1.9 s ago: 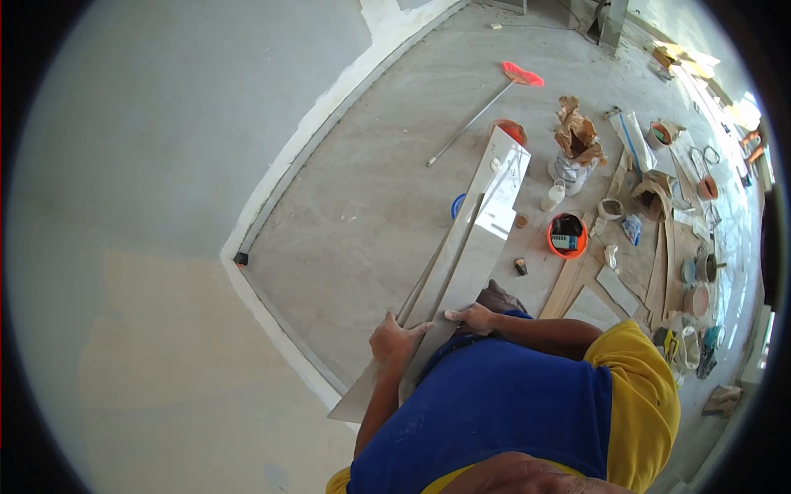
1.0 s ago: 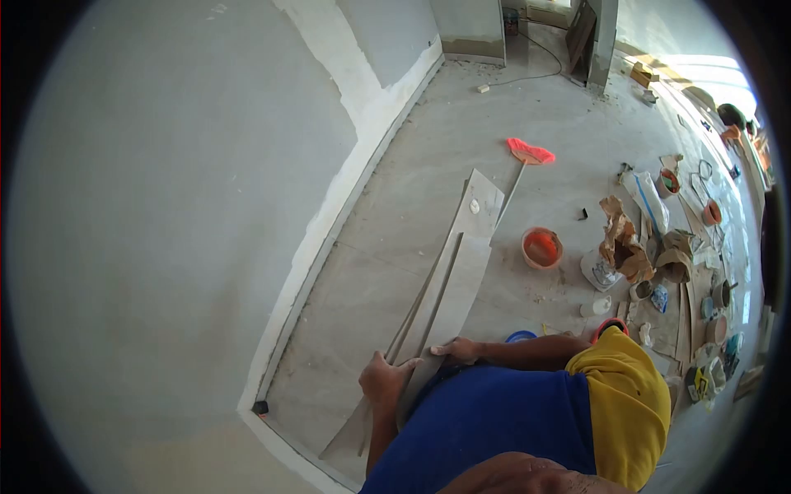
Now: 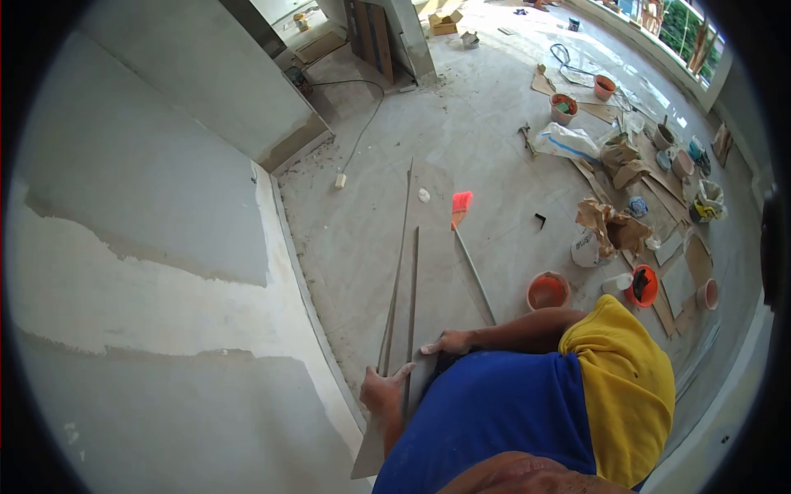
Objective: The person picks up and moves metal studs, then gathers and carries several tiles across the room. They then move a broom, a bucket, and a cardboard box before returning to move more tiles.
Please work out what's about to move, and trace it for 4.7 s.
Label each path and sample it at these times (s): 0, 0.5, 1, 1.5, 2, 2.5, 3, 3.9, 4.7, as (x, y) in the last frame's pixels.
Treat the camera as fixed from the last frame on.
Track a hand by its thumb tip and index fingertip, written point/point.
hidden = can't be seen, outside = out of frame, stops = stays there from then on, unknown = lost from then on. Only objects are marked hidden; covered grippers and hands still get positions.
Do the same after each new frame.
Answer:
bundle of long grey tile strips: (418, 303) (361, 170) (341, 86) (320, 49) (321, 27) (302, 23) (300, 17) (291, 12) (309, 19)
left hand: (412, 365)/(379, 378) (330, 196)/(307, 200) (315, 106)/(299, 112) (303, 58)/(290, 64) (311, 34)/(303, 38) (306, 24)/(299, 27) (298, 18)/(292, 21) (286, 13)/(280, 15) (306, 17)/(307, 18)
right hand: (421, 351)/(424, 349) (347, 197)/(347, 198) (326, 104)/(329, 109) (312, 58)/(314, 62) (317, 29)/(316, 34) (308, 20)/(306, 24) (300, 15)/(299, 19) (287, 12)/(288, 16) (309, 20)/(309, 23)

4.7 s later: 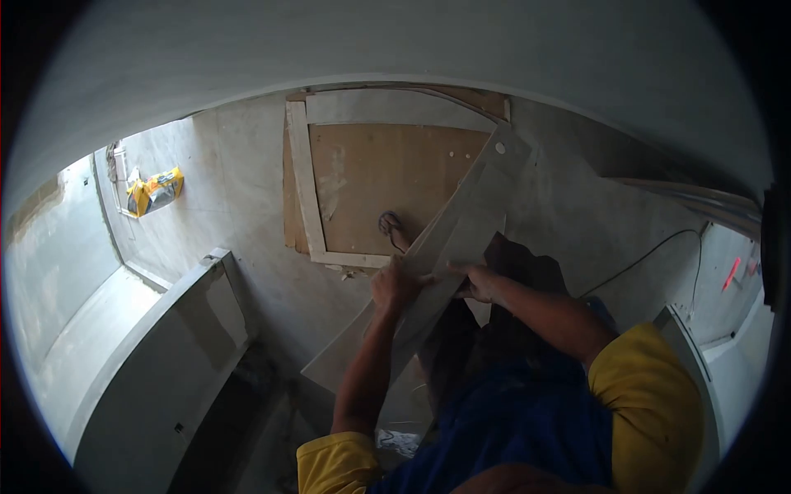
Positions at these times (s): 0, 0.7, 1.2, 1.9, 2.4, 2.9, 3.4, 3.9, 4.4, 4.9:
bundle of long grey tile strips: (433, 259) (382, 124) (383, 112) (424, 106) (424, 106) hidden hidden hidden hidden hidden
left hand: (435, 282)/(400, 264) (382, 121)/(375, 101) (367, 129)/(362, 119) (356, 290)/(347, 301) (625, 287)/(610, 257) unknown
right hand: (450, 262)/(448, 264) (391, 123)/(391, 125) (386, 112)/(385, 121) (501, 376)/(501, 377) (601, 368)/(596, 367) (582, 354)/(582, 350) (629, 365)/(627, 365) (707, 357)/(704, 357) (700, 349)/(698, 349) (738, 344)/(737, 344)

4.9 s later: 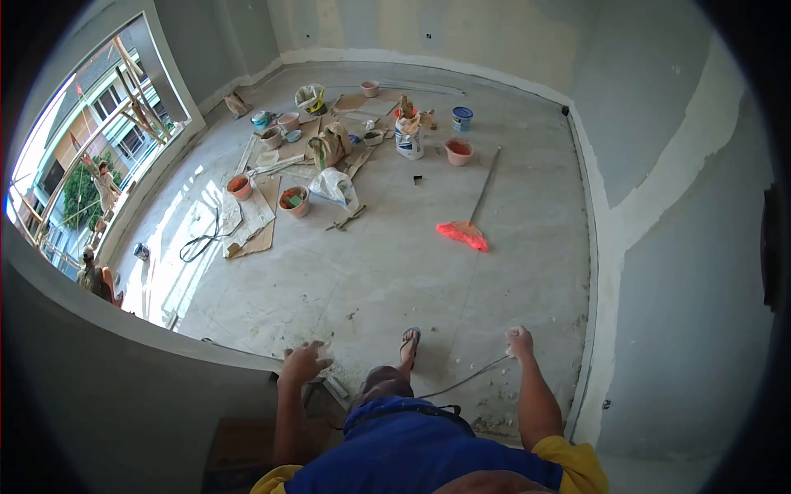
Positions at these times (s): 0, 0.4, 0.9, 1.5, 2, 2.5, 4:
left hand: (331, 363)/(320, 348) (395, 224)/(386, 215) (457, 202)/(450, 206) (487, 142)/(485, 145) (517, 109)/(514, 112) (508, 114)/(505, 116) (449, 62)/(447, 66)
right hand: (506, 335)/(510, 334) (505, 345)/(504, 351) (555, 237)/(555, 239) (565, 154)/(566, 158) (580, 156)/(580, 158) (546, 85)/(546, 86) (453, 51)/(453, 51)

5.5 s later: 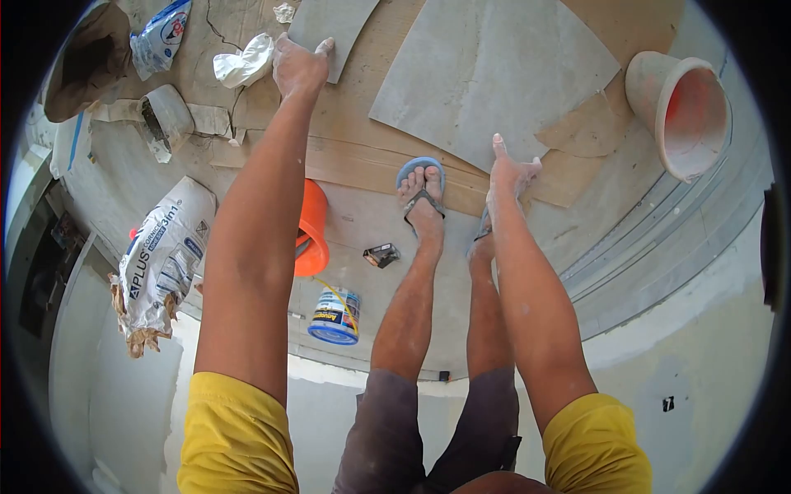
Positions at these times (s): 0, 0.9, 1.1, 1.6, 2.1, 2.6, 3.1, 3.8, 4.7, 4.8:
narrow grey tile offcut: (331, 22) (354, 18) (368, 33) (377, 40) (354, 20) outside outside (437, 439) (323, 444) (311, 442)
large square grey tile: (488, 72) (488, 72) (487, 77) (499, 84) (531, 97) (641, 477) (591, 473) (449, 456) (265, 432) (254, 424)
left hand: (332, 40)/(282, 37) (347, 43)/(306, 51) (370, 60)/(340, 64) (379, 72)/(353, 78) (354, 90)/(339, 105) outside/(266, 478) (392, 490)/(387, 482) (447, 445)/(447, 439) (335, 451)/(340, 448) (324, 451)/(328, 447)
right hand: (497, 141)/(539, 163) (521, 138)/(524, 156) (501, 144)/(511, 156) (491, 148)/(513, 165) (556, 203)/(558, 184) (628, 464)/(656, 436) (607, 476)/(618, 466) (478, 484)/(477, 476) (265, 451)/(262, 444) (255, 442)/(253, 435)

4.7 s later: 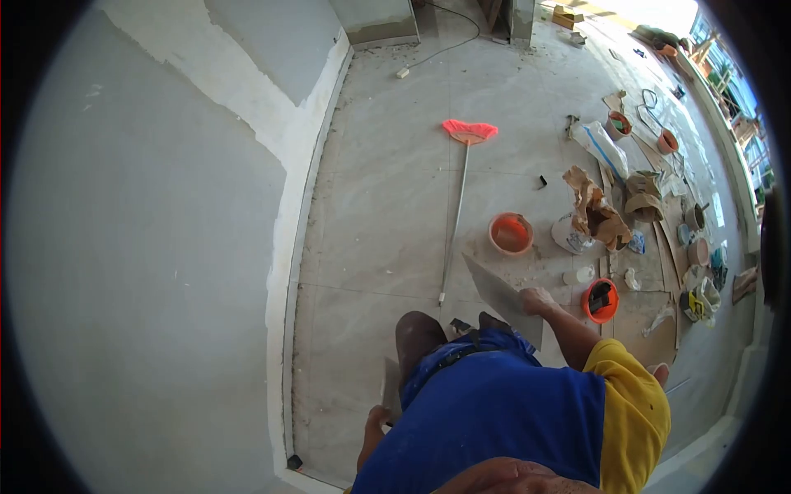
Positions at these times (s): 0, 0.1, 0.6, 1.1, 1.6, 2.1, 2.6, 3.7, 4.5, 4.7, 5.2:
narrow grey tile offcut: (391, 387) (378, 363) (312, 241) (359, 83) (374, 42) (405, 4) outside outside outside outside outside
large square grey tile: (502, 299) (494, 280) (472, 208) (476, 129) (473, 56) (475, 24) outside outside outside outside outside
left hand: (392, 410)/(385, 415) (379, 395)/(371, 396) (319, 252)/(320, 254) (347, 114)/(340, 119) (372, 65)/(373, 70) (396, 22)/(391, 26) (416, 7)/(413, 10) outside outside outside outside
right hand: (527, 306)/(524, 301) (518, 289)/(515, 284) (485, 220)/(487, 220) (485, 144)/(487, 148) (481, 57)/(483, 60) (479, 26)/(482, 29) outside/(486, 1) outside outside outside outside

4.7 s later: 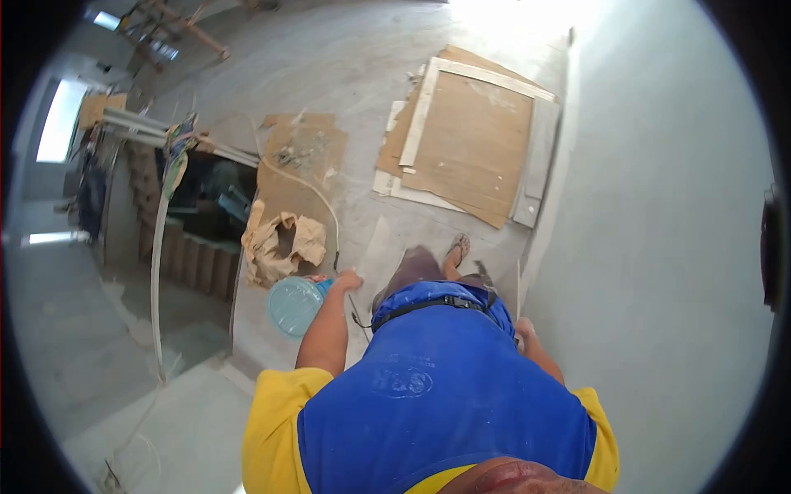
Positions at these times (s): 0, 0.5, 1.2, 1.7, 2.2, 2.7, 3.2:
narrow grey tile offcut: (370, 263) (407, 205) (464, 110) (505, 123) (535, 121) (525, 137) (536, 155)
large square grey tile: (518, 294) (527, 149) (504, 116) (504, 132) (516, 131) stops
left hand: (363, 283)/(354, 271) (393, 237)/(388, 237) (460, 133)/(455, 137) (494, 143)/(491, 146) (512, 138)/(507, 142) (506, 153)/(498, 153) (441, 188)/(441, 185)
right hand: (510, 327)/(515, 324) (544, 174)/(544, 172) (518, 138)/(519, 137) (515, 154)/(526, 155) (519, 198)/(523, 197) (452, 319)/(450, 320) (389, 332)/(389, 333)

